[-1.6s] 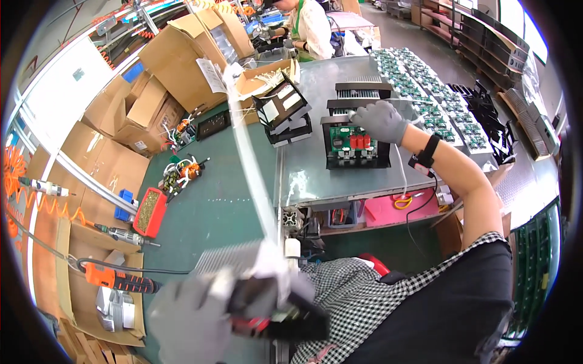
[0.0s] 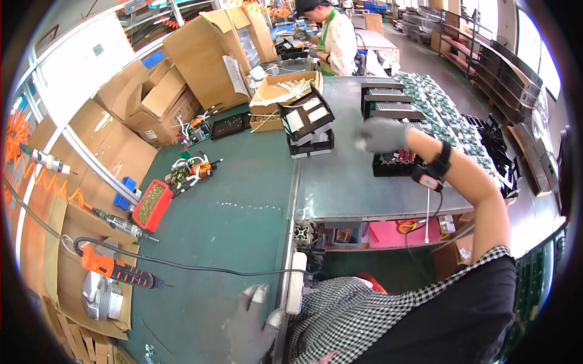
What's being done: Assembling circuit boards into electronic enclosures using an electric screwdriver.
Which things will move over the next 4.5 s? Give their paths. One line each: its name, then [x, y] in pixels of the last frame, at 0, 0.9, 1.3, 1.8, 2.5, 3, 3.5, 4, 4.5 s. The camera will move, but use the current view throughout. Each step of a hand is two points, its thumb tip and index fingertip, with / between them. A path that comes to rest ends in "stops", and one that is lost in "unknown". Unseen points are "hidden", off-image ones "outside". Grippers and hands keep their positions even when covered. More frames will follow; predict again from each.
black enclosure with white cable: [306, 114] [316, 235] [193, 337] outside outside outside outside outside outside
black enclosure with white cable: [312, 144] [312, 144] [316, 143] [291, 124] outside [235, 308] [236, 306] [223, 308] [223, 308]
left hand: [277, 310]/[261, 289] [265, 242]/[248, 222] [172, 358]/[165, 351] outside outside outside outside outside unknown
right hand: [362, 147]/[359, 138] [307, 174]/[295, 167] [294, 130]/[300, 125] [314, 100]/[301, 97] [243, 314]/[231, 323] [225, 260]/[207, 251] [231, 263]/[211, 250] [232, 229]/[216, 227] [205, 222]/[193, 215]

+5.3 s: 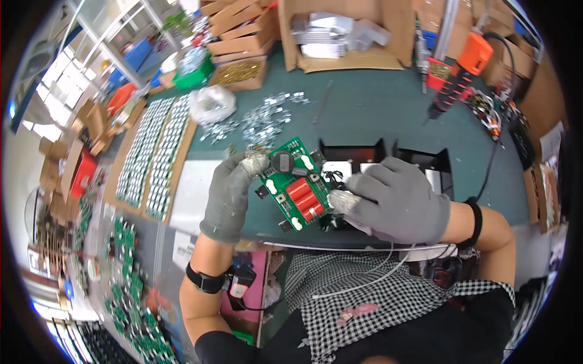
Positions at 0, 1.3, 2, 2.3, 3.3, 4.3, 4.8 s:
green circuit board with red capacitors: [296, 185] [356, 169] [336, 187] [344, 194] [308, 221] [429, 184] [423, 186]
green circuit board with red capacitors: hidden hidden hidden hidden [245, 230] [355, 181] [355, 181]
left hand: [262, 159]/[271, 160] [236, 185]/[244, 176] [214, 222]/[220, 209] [187, 261]/[188, 253] [206, 220]/[211, 218] [330, 139]/[330, 135] [285, 152]/[288, 149]
right hand: [357, 214]/[340, 200] [361, 164]/[363, 149] [362, 168]/[355, 151] [372, 163]/[364, 146] [335, 202]/[323, 185] [424, 173]/[421, 159] [421, 177]/[415, 163]

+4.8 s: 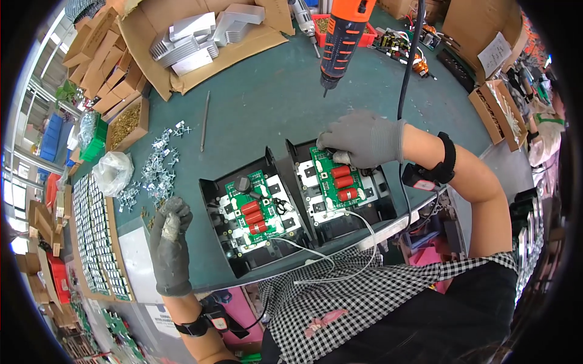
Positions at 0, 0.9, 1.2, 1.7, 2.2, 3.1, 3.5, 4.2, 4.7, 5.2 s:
green circuit board with red capacitors: [339, 179] [305, 193] stops
orange electric screwdriver: [344, 38] [357, 31] [443, 80] [360, 131] [356, 118] [311, 113] [291, 109] [247, 103] [380, 110] [390, 116]
small brass screws: hidden hidden hidden [218, 224] [215, 226] hidden hidden hidden [206, 211] hidden
left hand: [170, 213]/[178, 201] [187, 204]/[184, 196] [181, 198]/[176, 190] [233, 231]/[210, 206] [229, 227]/[202, 207] [232, 188]/[251, 176] [242, 185]/[254, 176] [238, 183]/[243, 169] [219, 216]/[197, 158] [229, 219]/[202, 155]
right hand: [339, 160]/[326, 147] [317, 38]/[321, 21] [470, 41]/outside [142, 127]/[126, 101] [283, 214]/[228, 142] [192, 154]/[178, 105] [159, 172]/[170, 107] [147, 183]/[152, 105] [354, 105]/outside [375, 160]/[291, 78]

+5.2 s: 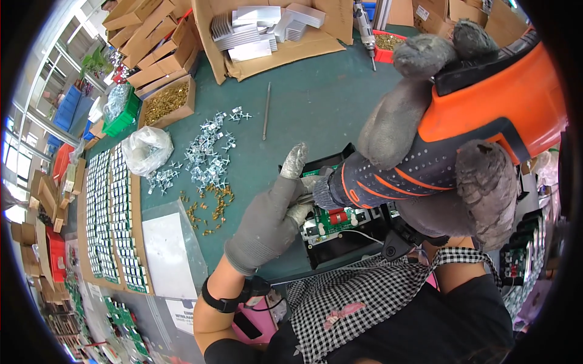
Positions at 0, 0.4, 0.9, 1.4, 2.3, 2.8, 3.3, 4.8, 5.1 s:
orange electric screwdriver: [446, 136] [450, 129] [452, 122] [448, 106] [442, 95] [413, 94] [405, 96] [352, 87] [358, 86]
left hand: [309, 207]/[299, 143] [312, 207]/[310, 145] [320, 201]/[315, 137] [327, 195]/[327, 135] [347, 215]/[332, 166] [346, 216]/[329, 171] [336, 195]/[340, 172] [335, 195]/[344, 168] [325, 193]/[333, 170]
right hand: [465, 163]/[415, 100] [430, 167]/[365, 127] [449, 155]/[394, 107] [449, 149]/[417, 96] [393, 120]/[402, 64] [353, 132]/[373, 72] [359, 150]/[376, 85] [342, 141]/[359, 83] [347, 140]/[372, 74]

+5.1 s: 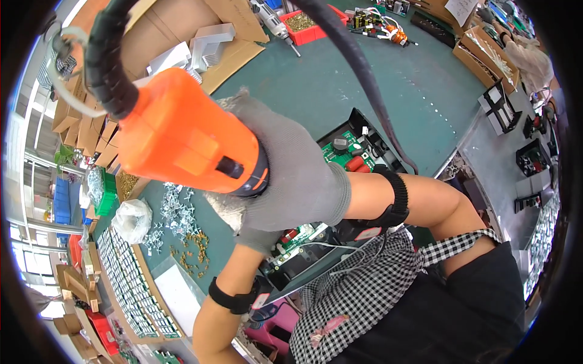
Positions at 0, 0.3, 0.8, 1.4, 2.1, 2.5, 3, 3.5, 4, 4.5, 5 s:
orange electric screwdriver: [200, 141] [206, 131] [206, 132] [188, 131] [266, 88] [305, 123] [326, 154] [342, 154] [299, 170] [210, 235] [203, 224]
left hand: [278, 212]/[277, 188] [261, 220]/[260, 200] [261, 217]/[260, 197] [259, 207]/[255, 199] [226, 214]/[212, 199] [215, 252]/[207, 249] [229, 254]/[216, 240] [261, 270]/[242, 239] [293, 276]/[246, 240] [297, 286]/[265, 242] [276, 291]/[262, 223]
right hand: [219, 195]/[207, 120] [217, 194]/[211, 122] [218, 195]/[209, 125] [210, 188]/[198, 123] [225, 155]/[230, 107] [325, 118]/[269, 100] [354, 124]/[272, 127] [345, 142]/[281, 151] [358, 160]/[276, 144] [196, 279]/[175, 204] [205, 271]/[182, 216]

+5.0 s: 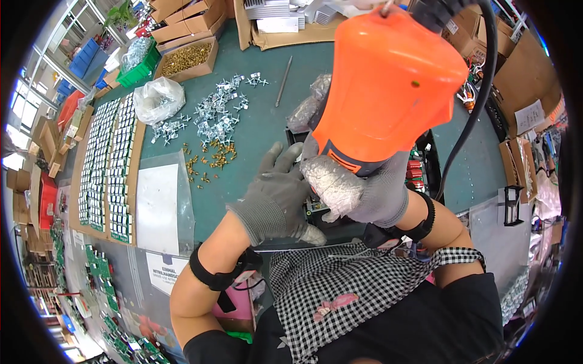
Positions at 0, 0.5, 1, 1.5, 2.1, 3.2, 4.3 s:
orange electric screwdriver: [378, 105] [398, 108] [483, 136] [474, 145] [473, 122] [436, 109] [415, 107]
left hand: [326, 233]/[323, 166] [224, 180]/[216, 173] [304, 184]/[298, 169] [324, 199]/[320, 175] [324, 196]/[328, 158] [335, 191]/[340, 166] [346, 189]/[340, 163]
right hand: [325, 153]/[338, 87] [338, 140]/[352, 66] [481, 144]/[455, 75] [432, 153]/[429, 117] [415, 136]/[433, 100] [373, 150]/[402, 86] [375, 166]/[397, 100]

